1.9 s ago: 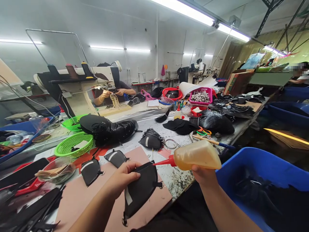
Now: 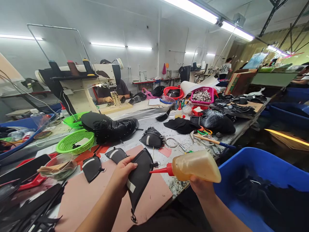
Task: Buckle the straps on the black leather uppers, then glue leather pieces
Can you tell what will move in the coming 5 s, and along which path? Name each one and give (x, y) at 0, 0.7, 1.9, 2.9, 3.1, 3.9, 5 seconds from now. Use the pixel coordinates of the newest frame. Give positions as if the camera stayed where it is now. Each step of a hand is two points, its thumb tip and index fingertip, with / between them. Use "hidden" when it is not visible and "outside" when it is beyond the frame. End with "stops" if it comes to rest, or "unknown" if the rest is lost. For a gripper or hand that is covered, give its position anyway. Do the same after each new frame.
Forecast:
glue squeeze bottle with red nozzle: (194, 167) (187, 157) hidden hidden (195, 157) (207, 159) (207, 158)
black leather piece with buckle: (140, 177) (138, 175) (130, 151) stops
black leather piece with buckle: (151, 137) (151, 137) (151, 138) (165, 167) (168, 170) (146, 162) (149, 166)
left hand: (139, 165)/(141, 157) (136, 166)/(136, 162) (151, 141)/(149, 137) (170, 169)/(160, 151) (171, 171)/(173, 160) (151, 166)/(147, 157) (152, 167)/(147, 154)
right hand: (191, 176)/(189, 161) (179, 160)/(187, 147) unknown

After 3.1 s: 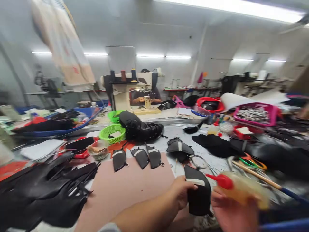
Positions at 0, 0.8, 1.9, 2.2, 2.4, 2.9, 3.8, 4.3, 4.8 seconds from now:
glue squeeze bottle with red nozzle: (240, 189) (263, 201) (264, 199) (261, 202) (260, 204) (259, 210) (254, 190) (243, 184) (247, 191)
black leather piece with buckle: (198, 189) (180, 171) (181, 175) (184, 172) (185, 171) (180, 167) (178, 187) (181, 192) (180, 187)
left hand: (200, 192)/(203, 180) (179, 176)/(174, 165) (180, 178)/(174, 162) (181, 174)/(177, 165) (182, 173)/(179, 172) (178, 170)/(176, 169) (175, 179)/(178, 174) (175, 185)/(180, 176) (176, 179)/(179, 171)
right hand: (255, 194)/(230, 181) (256, 209)/(257, 183) (256, 205)/(250, 185) (254, 209)/(249, 193) (254, 213)/(248, 193) (253, 223)/(242, 200) (245, 199)/(243, 181) (236, 191)/(234, 176) (243, 199)/(241, 184)

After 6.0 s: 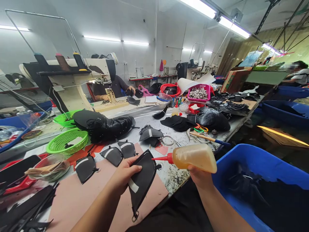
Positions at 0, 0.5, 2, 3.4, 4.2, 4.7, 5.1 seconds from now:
glue squeeze bottle with red nozzle: (193, 158) (189, 153) (212, 150) (207, 153) (206, 157) (205, 166) (203, 172)
black leather piece with buckle: (142, 179) (114, 188) (60, 188) stops
black leather piece with buckle: (151, 134) (151, 134) (146, 133) (145, 157) (142, 156) (141, 154) (140, 154)
left hand: (143, 169)/(146, 161) (113, 173)/(114, 169) (142, 131)/(145, 130) (153, 160)/(146, 148) (147, 158)/(141, 144) (147, 155)/(140, 142) (147, 154)/(141, 141)
right hand: (187, 165)/(188, 152) (181, 155)/(188, 145) (213, 150)/(208, 144) (201, 161)/(201, 148) (200, 164)/(201, 149) (200, 174)/(194, 160) (199, 185)/(198, 156)

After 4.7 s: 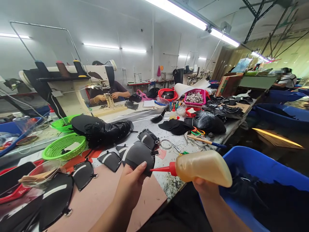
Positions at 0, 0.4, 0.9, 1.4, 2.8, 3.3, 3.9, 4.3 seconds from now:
glue squeeze bottle with red nozzle: (201, 168) (199, 174) (201, 165) (204, 158) (195, 159) (196, 164) (198, 163) (188, 159)
black leather piece with buckle: (139, 158) (138, 158) (139, 157) (139, 182) (139, 184) (138, 181) (139, 181) (143, 181)
left hand: (145, 159)/(138, 146) (145, 158)/(139, 145) (143, 160)/(141, 150) (144, 166)/(145, 157) (148, 168)/(149, 166) (147, 164)/(147, 161) (148, 164)/(148, 163) (152, 166)/(153, 165)
right hand: (197, 177)/(192, 163) (195, 187)/(194, 158) (195, 173)/(200, 151) (202, 166)/(201, 150) (194, 167)/(192, 155) (192, 173)/(192, 159) (195, 171)/(192, 158) (184, 166)/(189, 147)

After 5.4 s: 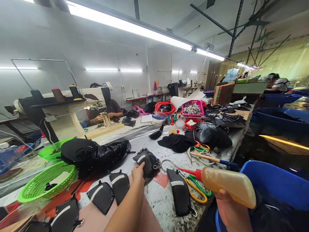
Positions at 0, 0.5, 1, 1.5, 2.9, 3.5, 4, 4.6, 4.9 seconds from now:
glue squeeze bottle with red nozzle: (226, 184) (222, 192) (222, 201) (224, 197) (221, 214) (220, 203) (226, 198) (209, 194) (211, 196)
black leather piece with buckle: hidden (146, 186) (144, 198) (147, 207) (139, 199) (142, 202) (143, 214) outside outside
right hand: (217, 184)/(222, 172) (217, 204)/(221, 182) (215, 218)/(214, 192) (219, 211)/(213, 190) (216, 229)/(214, 201) (216, 217)/(212, 193) (226, 214)/(220, 189) (203, 208)/(204, 179) (205, 210)/(206, 185)

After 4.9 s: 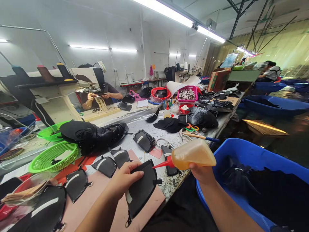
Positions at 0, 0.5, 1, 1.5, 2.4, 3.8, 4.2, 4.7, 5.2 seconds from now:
glue squeeze bottle with red nozzle: (192, 155) (194, 158) (194, 161) (196, 160) (210, 148) (205, 150) (202, 151) (202, 156) (202, 153)
black leather piece with buckle: (141, 187) (140, 182) (141, 177) (141, 177) (152, 165) (166, 154) stops
black leather piece with buckle: (143, 140) (143, 140) (143, 140) (143, 140) (143, 140) (142, 136) (148, 136) (147, 145) (152, 149)
left hand: (146, 173)/(147, 167) (145, 167)/(145, 163) (143, 164)/(143, 160) (143, 164)/(144, 161) (148, 148)/(150, 150) (140, 138)/(142, 140) (145, 144)/(145, 141) (144, 152)/(141, 145) (145, 154)/(142, 145)
right hand: (187, 163)/(190, 148) (190, 164)/(191, 154) (190, 169)/(191, 157) (191, 169)/(194, 156) (204, 149)/(208, 140) (202, 151)/(203, 141) (199, 157)/(203, 144) (196, 164)/(197, 152) (198, 159)/(198, 150)

